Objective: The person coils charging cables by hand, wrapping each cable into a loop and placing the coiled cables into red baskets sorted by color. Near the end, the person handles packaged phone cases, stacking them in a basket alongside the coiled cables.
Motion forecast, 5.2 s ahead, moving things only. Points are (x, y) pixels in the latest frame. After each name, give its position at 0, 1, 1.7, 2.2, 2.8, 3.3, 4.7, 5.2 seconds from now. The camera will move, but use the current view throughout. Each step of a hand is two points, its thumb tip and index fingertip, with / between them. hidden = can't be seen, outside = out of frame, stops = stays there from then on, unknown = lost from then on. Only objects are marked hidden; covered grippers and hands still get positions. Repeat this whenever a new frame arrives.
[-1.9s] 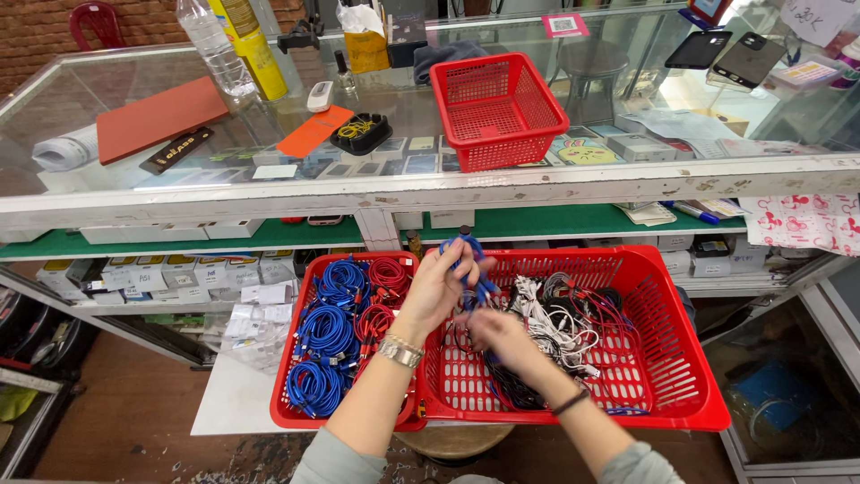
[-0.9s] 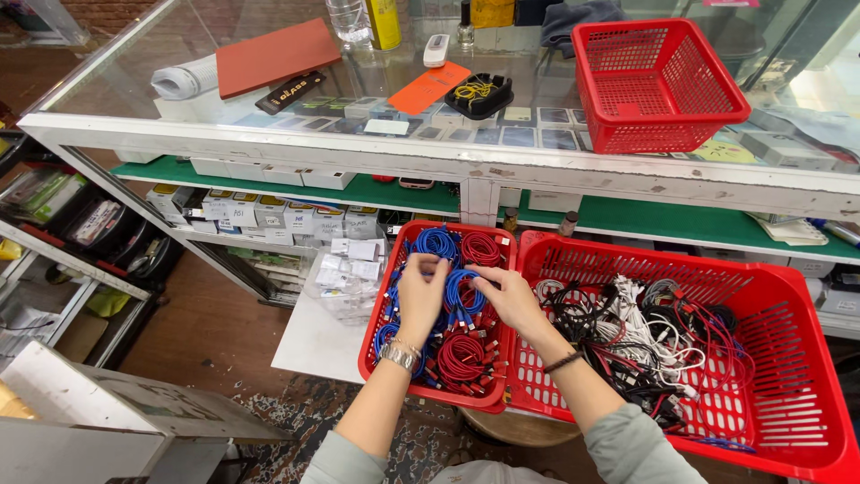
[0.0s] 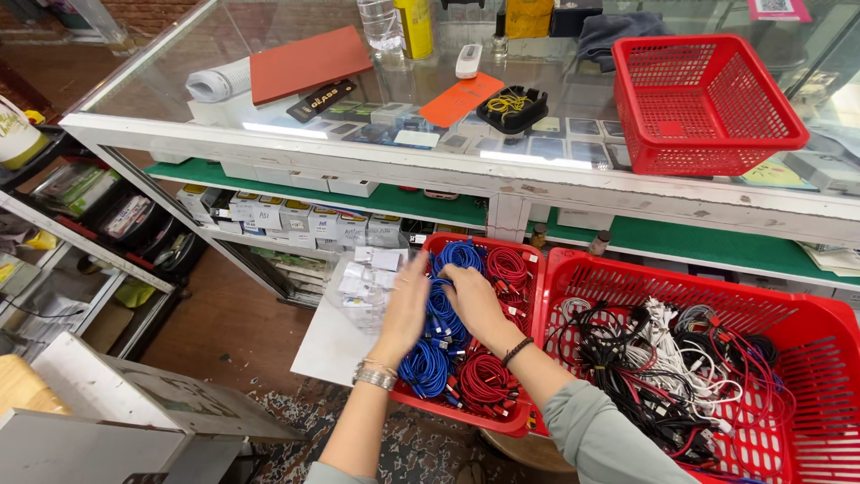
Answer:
red charging cable: hidden hidden hidden (622, 328) (654, 322) (646, 291) (635, 278) (630, 272)
left hand: (427, 280)/(425, 251) (688, 363)/(667, 313) (682, 293)/(681, 308) (636, 317)/(625, 336) (656, 303)/(649, 277) (645, 291)/(635, 314) (652, 248)/(667, 267) (662, 284)/(642, 290)
right hand: (442, 285)/(441, 274) (726, 336)/(720, 323) (824, 358)/(846, 337) outside (680, 320)/(664, 327) (667, 295)/(654, 285) (639, 338)/(617, 337) (642, 368)/(623, 366)

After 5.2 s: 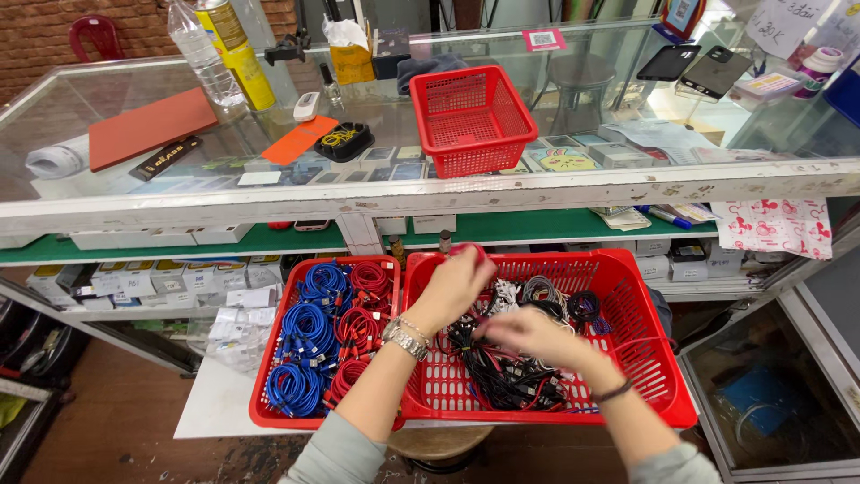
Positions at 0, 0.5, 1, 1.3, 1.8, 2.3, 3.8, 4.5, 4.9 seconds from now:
red charging cable: (470, 258) (478, 298) (435, 319) (371, 296) (369, 321) (375, 336) hidden hidden hidden
red tray of coiled cables: (329, 340) (329, 340) (329, 340) (329, 340) (329, 340) (329, 340) (437, 337) (588, 340) (577, 337)
left hand: (492, 262)/(484, 271) (488, 300)/(479, 317) (432, 295)/(425, 316) (347, 270)/(356, 299) (354, 312)/(346, 304) (350, 318)/(347, 302) (367, 310)/(372, 324) (518, 324)/(512, 335) (502, 319)/(500, 335)
right hand: (496, 335)/(485, 339) (503, 318)/(490, 315) (449, 329)/(444, 333) (393, 297)/(377, 295) (377, 318)/(379, 316) (384, 326)/(394, 310) (503, 298)/(505, 293) (629, 314)/(634, 302) (612, 310)/(636, 282)

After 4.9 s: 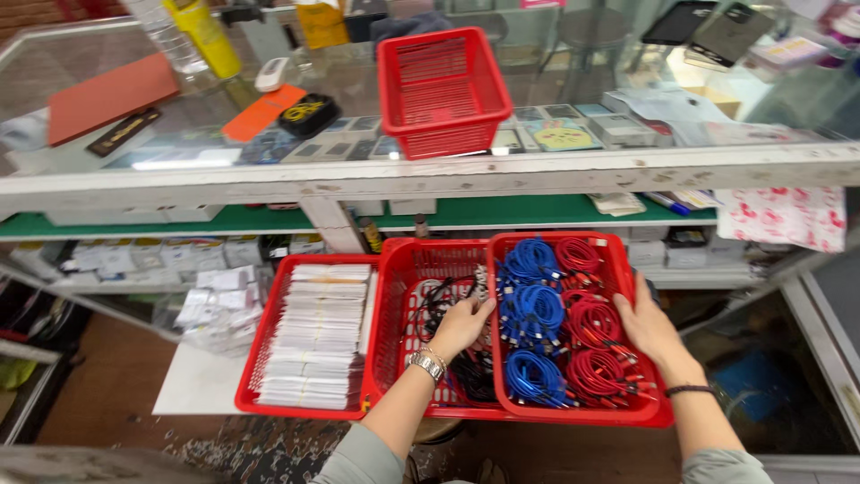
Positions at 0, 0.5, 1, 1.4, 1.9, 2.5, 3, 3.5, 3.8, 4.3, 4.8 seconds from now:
red tray of coiled cables: (568, 324) (586, 330) stops
small red mesh basket: (442, 91) (442, 91) (463, 227) (469, 322) (453, 323) (425, 331) stops
bundle of sleeved screen protectors: (331, 274) (331, 274) (331, 274) (331, 274) (331, 274) (331, 274) (331, 274) (324, 279) (327, 285) (307, 275) (307, 322)
thin rubber band: hidden hidden hidden hidden hidden hidden hidden hidden hidden (351, 270) (351, 309)
left hand: (493, 300)/(490, 316) (403, 277)/(407, 288) (369, 242)/(395, 244) (440, 323)/(428, 279) (428, 323)/(405, 278) (386, 311)/(360, 281) (354, 331)/(355, 296) (367, 322)/(362, 288) (371, 337)/(367, 303) (348, 286)/(368, 271) (354, 327)/(369, 302)
right hand: (611, 294)/(641, 264) (462, 186)/(454, 130) (460, 317)/(455, 293) (480, 403)/(469, 384) (439, 399)/(425, 378) (402, 329)/(406, 323) (381, 306)/(386, 297) (372, 281)/(368, 263) (371, 285)/(372, 275) (364, 284)/(368, 281) (357, 315)/(368, 308)

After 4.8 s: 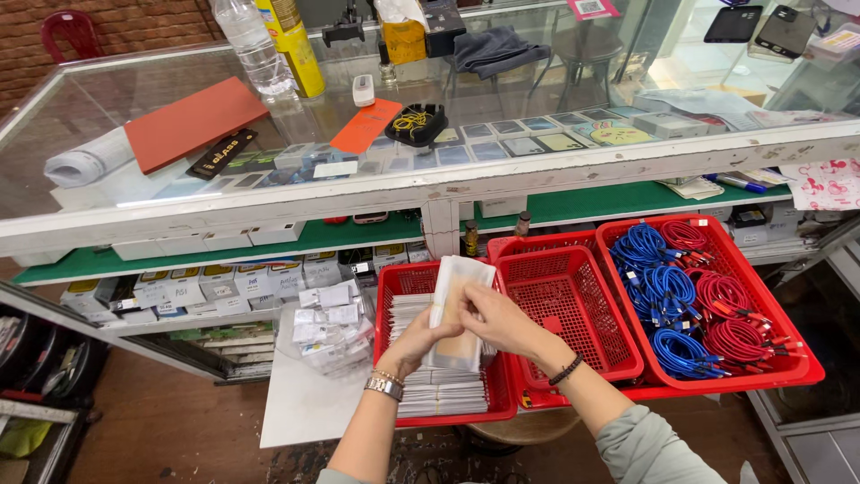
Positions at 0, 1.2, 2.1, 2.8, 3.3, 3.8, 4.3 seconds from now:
bundle of sleeved screen protectors: (460, 313) (417, 309) (434, 312) stops
thin rubber band: (460, 307) (460, 152) hidden hidden hidden hidden hidden
yellow and black screen protector: hidden hidden (505, 296) (532, 317) (523, 318) stops
white translucent sleeve: hidden hidden (506, 322) (404, 333) (417, 333) (400, 328) (401, 329)
left hand: (464, 324)/(465, 301) (420, 308)/(399, 298) (504, 315)/(506, 323) (402, 322)/(383, 311) (414, 321)/(414, 312) (406, 336)/(408, 297) (431, 314)/(415, 299)
right hand: (462, 313)/(469, 306) (484, 160)/(491, 138) (519, 260)/(514, 261) (524, 277)/(532, 261) (442, 322)/(466, 302) (450, 329)/(482, 291) (454, 330)/(477, 290)

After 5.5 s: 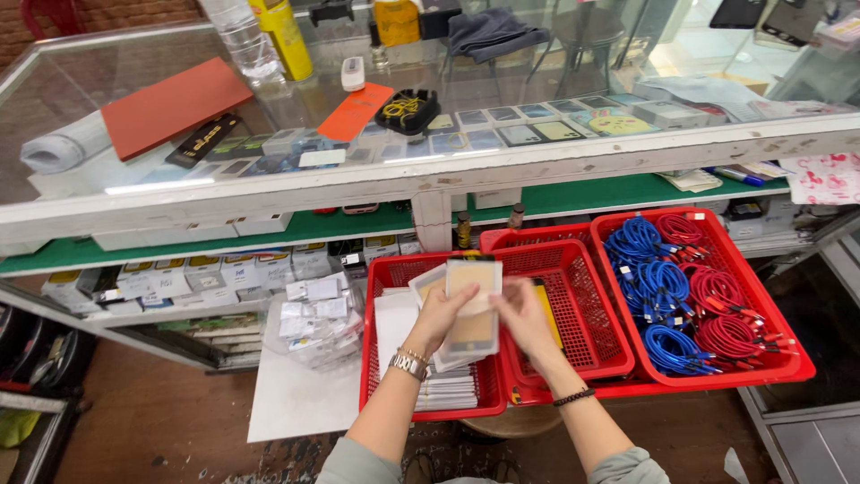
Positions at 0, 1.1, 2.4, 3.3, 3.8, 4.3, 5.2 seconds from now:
yellow and black screen protector: (473, 304) (518, 306) (518, 306) (518, 306) hidden hidden hidden
yellow and black screen protector: hidden hidden (463, 286) (527, 324) stops
yellow and black screen protector: hidden hidden hidden hidden hidden (432, 280) (546, 306)
white translucent sleeve: (473, 308) (399, 326) (391, 318) hidden hidden hidden hidden
white translucent sleeve: hidden (438, 302) (462, 299) (390, 322) (392, 339) (392, 339) hidden
white translucent sleeve: hidden hidden hidden (446, 315) (441, 305) (430, 280) (399, 325)
left hand: (480, 282)/(485, 285) (430, 316)/(410, 287) (470, 263)/(478, 265) (424, 315)/(413, 294) (427, 305)/(415, 291) (426, 259)/(409, 255) (405, 295)/(372, 271)
right hand: (491, 296)/(498, 281) (443, 323)/(468, 288) (475, 235)/(471, 235) (432, 325)/(464, 285) (433, 326)/(467, 272) (440, 291)/(443, 277) (532, 256)/(535, 251)

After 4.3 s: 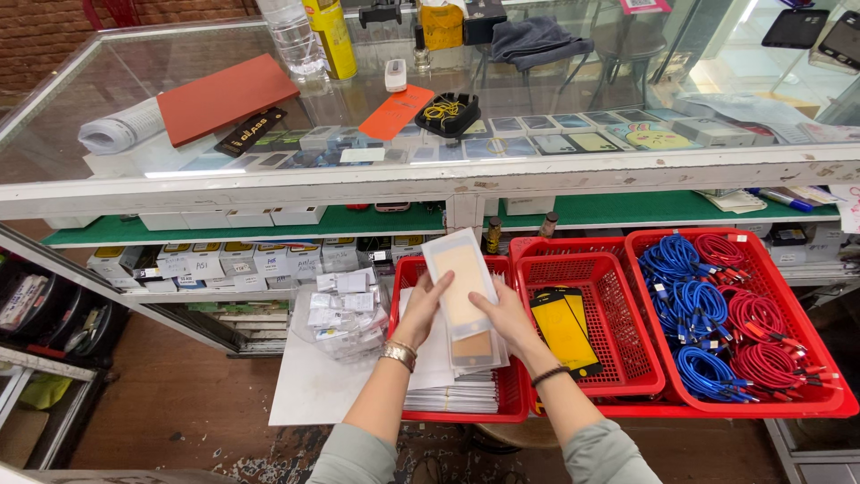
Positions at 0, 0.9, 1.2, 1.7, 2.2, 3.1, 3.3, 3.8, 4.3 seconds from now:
yellow and black screen protector: (461, 284) (574, 320) (581, 332) (581, 332) (581, 332) hidden hidden hidden hidden
yellow and black screen protector: hidden hidden hidden hidden (466, 279) (575, 326) (581, 331) stops
white translucent sleeve: (461, 284) (430, 325) (423, 327) (426, 339) (426, 339) hidden hidden hidden hidden
white translucent sleeve: hidden (470, 324) (470, 324) (476, 307) (466, 278) (423, 331) (419, 330) (424, 343) (424, 343)
white translucent sleeve: hidden hidden hidden hidden hidden (475, 321) (475, 321) (475, 307) (461, 296)
left hand: (457, 262)/(439, 257) (433, 296)/(401, 270) (442, 322)/(439, 286) (446, 327)/(441, 300) (459, 248)/(470, 251) (423, 310)/(390, 278) (436, 324)/(436, 287) (442, 319)/(435, 298) (461, 259)/(469, 263)
right hand: (468, 295)/(471, 282) (563, 268)/(566, 263) (504, 290)/(512, 275) (473, 314)/(495, 270) (474, 303)/(469, 298) (560, 276)/(568, 262) (520, 279)/(528, 266) (470, 311)/(492, 285) (470, 308)/(462, 305)

